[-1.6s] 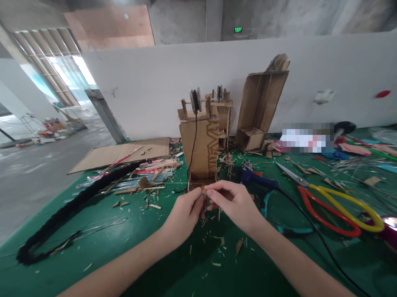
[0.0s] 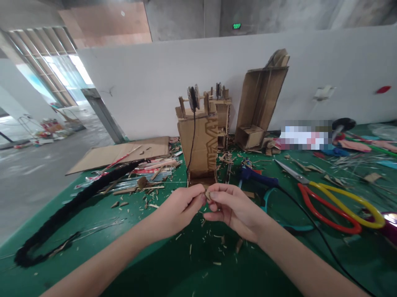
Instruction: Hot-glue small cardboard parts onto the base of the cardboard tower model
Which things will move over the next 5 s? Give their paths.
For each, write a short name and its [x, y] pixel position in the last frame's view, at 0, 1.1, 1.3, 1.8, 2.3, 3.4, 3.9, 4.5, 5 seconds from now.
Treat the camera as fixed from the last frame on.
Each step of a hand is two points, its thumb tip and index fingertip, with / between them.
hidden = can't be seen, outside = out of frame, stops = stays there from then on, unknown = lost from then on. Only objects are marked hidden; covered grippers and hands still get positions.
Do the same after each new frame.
small cardboard square: [208, 195] [212, 191] [221, 179] [212, 183] [203, 188] [189, 171] [193, 175] stops
blue hot glue gun: [256, 177] [256, 177] [256, 177] [256, 177] [256, 177] [254, 163] [241, 191] [236, 193] [236, 199]
left hand: [205, 195]/[202, 209] [204, 194]/[199, 208] [186, 181]/[182, 192] [163, 196]/[164, 201] [197, 188]/[201, 181] [192, 177]/[193, 168] [193, 181]/[195, 170] [193, 182]/[197, 171] [196, 180]/[197, 171]
right hand: [209, 193]/[209, 196] [216, 187]/[215, 187] [225, 177]/[224, 174] [213, 185]/[211, 181] [211, 195]/[205, 189] [249, 168]/[251, 169] [229, 201]/[225, 198] [226, 202]/[224, 199] [227, 204]/[231, 203]

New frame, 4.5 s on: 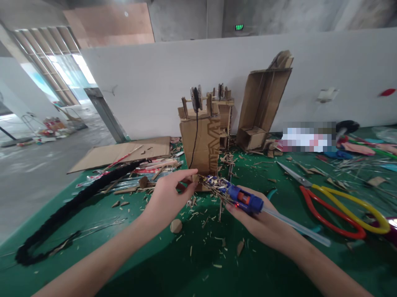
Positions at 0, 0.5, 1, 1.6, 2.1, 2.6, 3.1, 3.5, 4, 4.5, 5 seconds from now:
blue hot glue gun: [238, 196] [238, 201] [235, 204] [235, 205] [235, 204] [236, 204] [236, 205] stops
right hand: [228, 204]/[225, 201] [228, 206]/[232, 205] [230, 211]/[229, 206] [230, 211]/[229, 206] [230, 212]/[229, 206] [231, 212]/[229, 206] [229, 209]/[230, 207] stops

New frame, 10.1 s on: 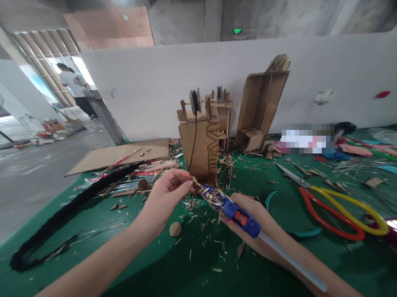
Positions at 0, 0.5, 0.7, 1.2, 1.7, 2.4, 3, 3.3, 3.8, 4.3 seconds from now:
blue hot glue gun: [232, 211] [232, 211] [233, 212] [233, 211] [233, 209] [233, 208] [233, 210] [233, 211] [234, 210] [244, 197]
right hand: [223, 212]/[230, 216] [223, 212]/[229, 215] [223, 212]/[230, 216] [222, 212]/[230, 216] [224, 211]/[232, 214] [226, 213]/[232, 214] [225, 211]/[232, 216] [225, 213]/[232, 217] [226, 212]/[230, 214] [232, 200]/[232, 197]

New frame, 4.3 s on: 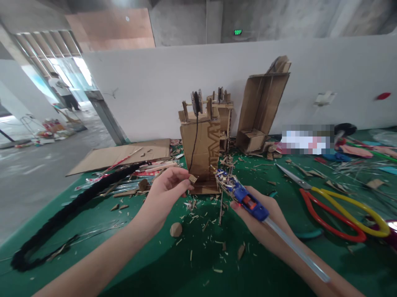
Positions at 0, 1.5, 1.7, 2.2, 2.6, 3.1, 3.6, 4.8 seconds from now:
small cardboard square: [193, 178] [196, 182] [196, 182] [199, 183] [201, 185] [204, 189] [205, 191] [214, 191]
blue hot glue gun: [245, 198] [252, 183] [252, 183] [259, 185] stops
left hand: [192, 180]/[190, 176] [195, 184]/[193, 179] [194, 184]/[193, 178] [196, 185]/[194, 179] [199, 186]/[197, 177] [200, 192]/[198, 184] [203, 195]/[200, 188] [207, 198]/[205, 185]
right hand: [233, 200]/[234, 198] [261, 187]/[261, 174] [261, 188]/[261, 175] [222, 202]/[219, 196] [200, 193]/[203, 188] [202, 196]/[204, 189] [206, 197]/[205, 192] [212, 195]/[215, 195]

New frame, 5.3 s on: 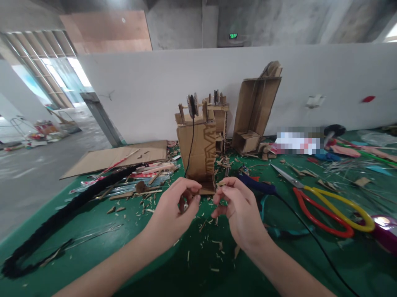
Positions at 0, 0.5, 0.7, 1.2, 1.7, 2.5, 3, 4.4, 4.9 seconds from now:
small cardboard square: [219, 188] [209, 194] [209, 194] [207, 194] [212, 186] [203, 189] [201, 191] stops
left hand: [201, 198]/[204, 191] [212, 201]/[209, 197] [211, 201]/[209, 200] [207, 199]/[207, 200] [200, 197]/[198, 187] [190, 188]/[192, 188] stops
right hand: [222, 187]/[221, 186] [209, 198]/[210, 197] [208, 198]/[210, 198] [207, 198]/[207, 196] [215, 191]/[212, 187] [212, 188]/[207, 186] [210, 191]/[206, 188] stops

